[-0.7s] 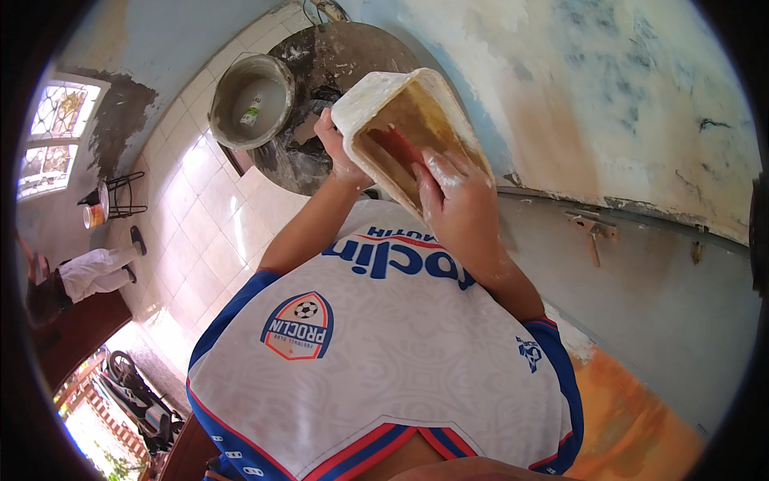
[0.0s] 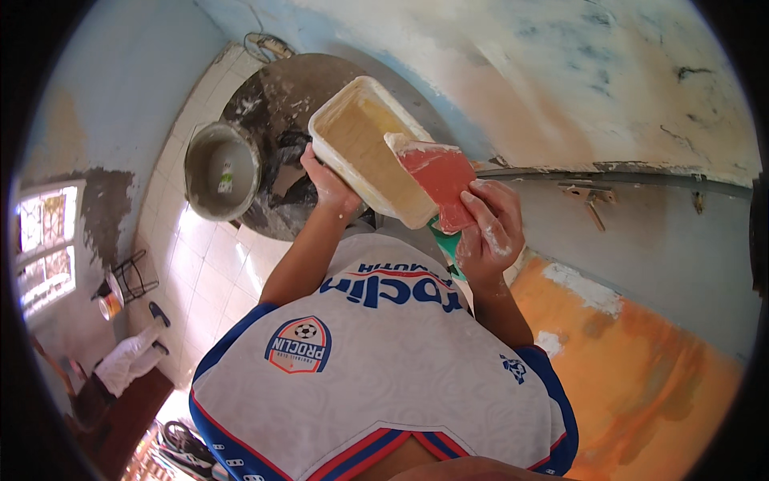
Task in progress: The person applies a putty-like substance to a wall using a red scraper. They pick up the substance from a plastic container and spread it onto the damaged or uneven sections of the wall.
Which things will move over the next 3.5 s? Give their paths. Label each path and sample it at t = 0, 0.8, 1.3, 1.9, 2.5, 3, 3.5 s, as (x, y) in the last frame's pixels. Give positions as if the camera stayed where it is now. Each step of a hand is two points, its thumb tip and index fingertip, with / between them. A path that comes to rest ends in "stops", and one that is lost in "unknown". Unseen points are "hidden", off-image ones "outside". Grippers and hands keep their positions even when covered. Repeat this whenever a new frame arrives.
white rectangular plastic putty container: (373, 150) (353, 148) (366, 157) (334, 161) (338, 154) (342, 157) (351, 166)
red plastic scraper: (439, 178) (472, 84) (478, 77) (488, 92) (496, 89) (489, 92) (466, 74)
left hand: (308, 141)/(343, 116) (300, 134)/(327, 111) (310, 137)/(337, 118) (286, 148)/(310, 128) (283, 138)/(314, 117) (281, 142)/(315, 121) (293, 140)/(326, 124)
right hand: (464, 211)/(464, 192) (480, 95)/(482, 98) (489, 90)/(491, 92) (488, 99)/(490, 102) (496, 100)/(495, 104) (490, 102)/(489, 104) (472, 91)/(475, 95)

